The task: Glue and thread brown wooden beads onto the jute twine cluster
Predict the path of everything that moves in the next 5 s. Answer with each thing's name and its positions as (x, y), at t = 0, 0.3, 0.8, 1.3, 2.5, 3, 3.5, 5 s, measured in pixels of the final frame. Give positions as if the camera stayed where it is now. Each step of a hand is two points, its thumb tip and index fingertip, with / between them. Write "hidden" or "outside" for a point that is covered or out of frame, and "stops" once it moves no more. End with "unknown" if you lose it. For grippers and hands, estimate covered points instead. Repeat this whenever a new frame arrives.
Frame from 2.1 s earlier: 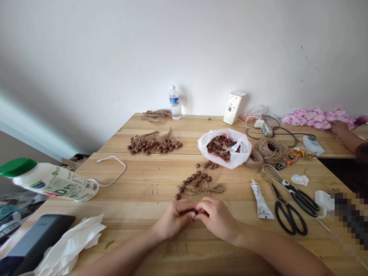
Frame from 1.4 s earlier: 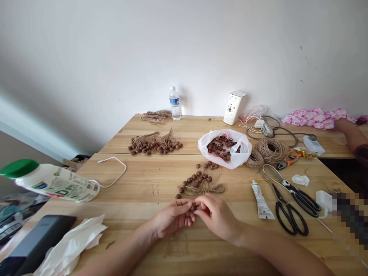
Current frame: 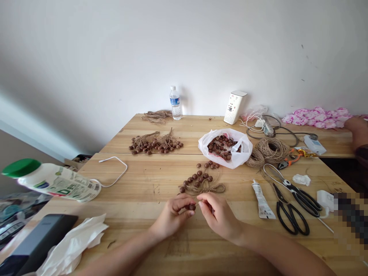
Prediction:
round brown wooden bead: (192, 207) (191, 207) (189, 205) hidden (188, 208) (183, 206) (183, 207) (184, 209)
left hand: (196, 211)/(199, 207) (195, 212)/(199, 207) (194, 207)/(195, 204) (189, 198)/(189, 204) (191, 209)/(193, 214) (188, 206)/(189, 212) (189, 208)/(190, 213) (190, 209)/(193, 213)
right hand: (203, 204)/(197, 201) (202, 204)/(197, 201) (202, 204)/(197, 201) (201, 204)/(197, 202) (202, 202)/(196, 200) (247, 155)/(244, 153) (265, 149)/(262, 147) (252, 153)/(249, 152)

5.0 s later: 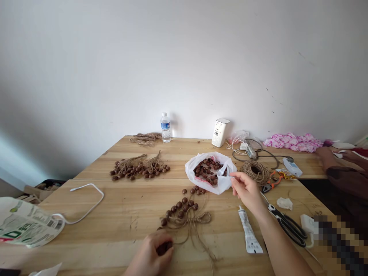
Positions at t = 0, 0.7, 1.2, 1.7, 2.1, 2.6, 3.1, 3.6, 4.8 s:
left hand: (170, 248)/(173, 253) (169, 249)/(173, 253) (169, 248)/(173, 253) (168, 248)/(172, 252) (169, 248)/(173, 250) (170, 246)/(177, 244) (170, 246)/(176, 246) (169, 246)/(175, 247) (168, 245)/(175, 244)
right hand: (231, 178)/(230, 177) (227, 182)/(225, 180) (203, 164)/(204, 162) (201, 167)/(203, 163) (204, 162)/(205, 159) (213, 171)/(212, 170) (211, 168)/(212, 167) (212, 170)/(212, 168) (220, 179)/(217, 176)

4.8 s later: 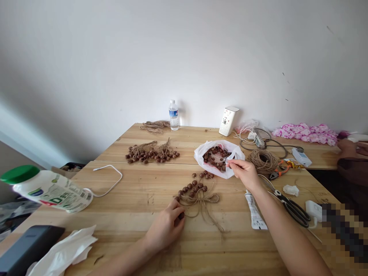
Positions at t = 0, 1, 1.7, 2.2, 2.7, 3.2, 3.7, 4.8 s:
round brown wooden bead: (178, 219) (180, 212) (173, 204) stops
brown hollow bead half: hidden hidden (201, 239) (202, 227) (200, 224) (203, 218) (195, 238) (189, 223)
brown hollow bead half: hidden hidden hidden (196, 229) (195, 227) (188, 217) (195, 228) (221, 209)
left hand: (182, 217)/(188, 217) (178, 213)/(186, 207) (200, 248)/(205, 237) (196, 229)/(202, 227) (195, 227)/(200, 225) (186, 214)/(193, 220) (195, 224)/(197, 233) (195, 228)/(196, 219)
right hand: (230, 164)/(226, 161) (233, 173)/(229, 176) (197, 248)/(194, 243) (206, 234)/(192, 229) (202, 230)/(192, 222) (206, 222)/(198, 216) (193, 249)/(199, 246) (247, 195)/(240, 199)

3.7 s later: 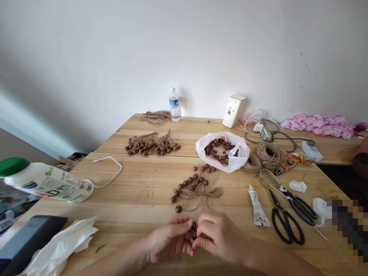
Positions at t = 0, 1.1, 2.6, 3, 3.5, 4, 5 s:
white glue tube: (258, 208) (258, 208) (208, 188) (208, 189) (208, 192) stops
brown hollow bead half: (194, 235) (188, 220) (190, 214) stops
brown hollow bead half: (194, 225) (223, 207) hidden hidden hidden hidden hidden
left hand: (194, 220)/(196, 230) (194, 224)/(196, 216) (190, 220)/(194, 207) (189, 216)/(195, 204) (189, 217)/(193, 205) (189, 217)/(193, 206) (189, 218)/(192, 211)
right hand: (191, 246)/(198, 242) (251, 192)/(243, 195) (204, 193)/(201, 202) (202, 197)/(201, 203) (199, 202)/(198, 205) (197, 205)/(197, 207) (198, 204)/(200, 208)

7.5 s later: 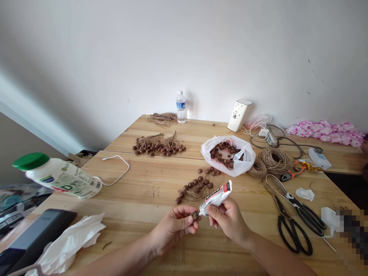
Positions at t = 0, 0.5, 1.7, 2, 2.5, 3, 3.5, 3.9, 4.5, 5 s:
right hand: (207, 206)/(209, 209) (205, 210)/(208, 215) (204, 211)/(206, 217) (204, 209)/(206, 216) (205, 209)/(205, 217) (205, 210)/(206, 218) (207, 207)/(208, 217) (206, 210)/(206, 216) (207, 211)/(210, 219) (209, 208)/(211, 214)

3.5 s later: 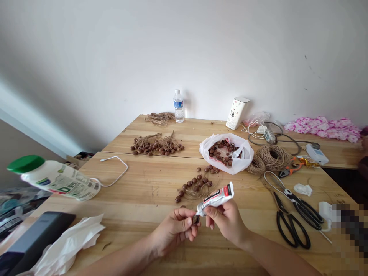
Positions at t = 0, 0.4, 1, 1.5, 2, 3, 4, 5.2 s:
white glue tube: (216, 199) (216, 199) (218, 199) (218, 197) (221, 193) (230, 187) (228, 206) (187, 222)
brown hollow bead half: (195, 219) (196, 220) (195, 219) (194, 217) (194, 218) (199, 235) (197, 232) (197, 232)
left hand: (194, 220)/(196, 215) (194, 220)/(197, 215) (193, 220)/(197, 214) (192, 217)/(196, 214) (192, 217)/(197, 213) (203, 233)/(203, 239) (189, 212)/(199, 214) (196, 227)/(191, 229)
right hand: (205, 205)/(207, 215) (204, 207)/(205, 214) (205, 208)/(208, 217) (207, 206)/(209, 211) (210, 203)/(213, 209) (222, 194)/(222, 198) (213, 205)/(210, 198) (291, 182)/(295, 187)

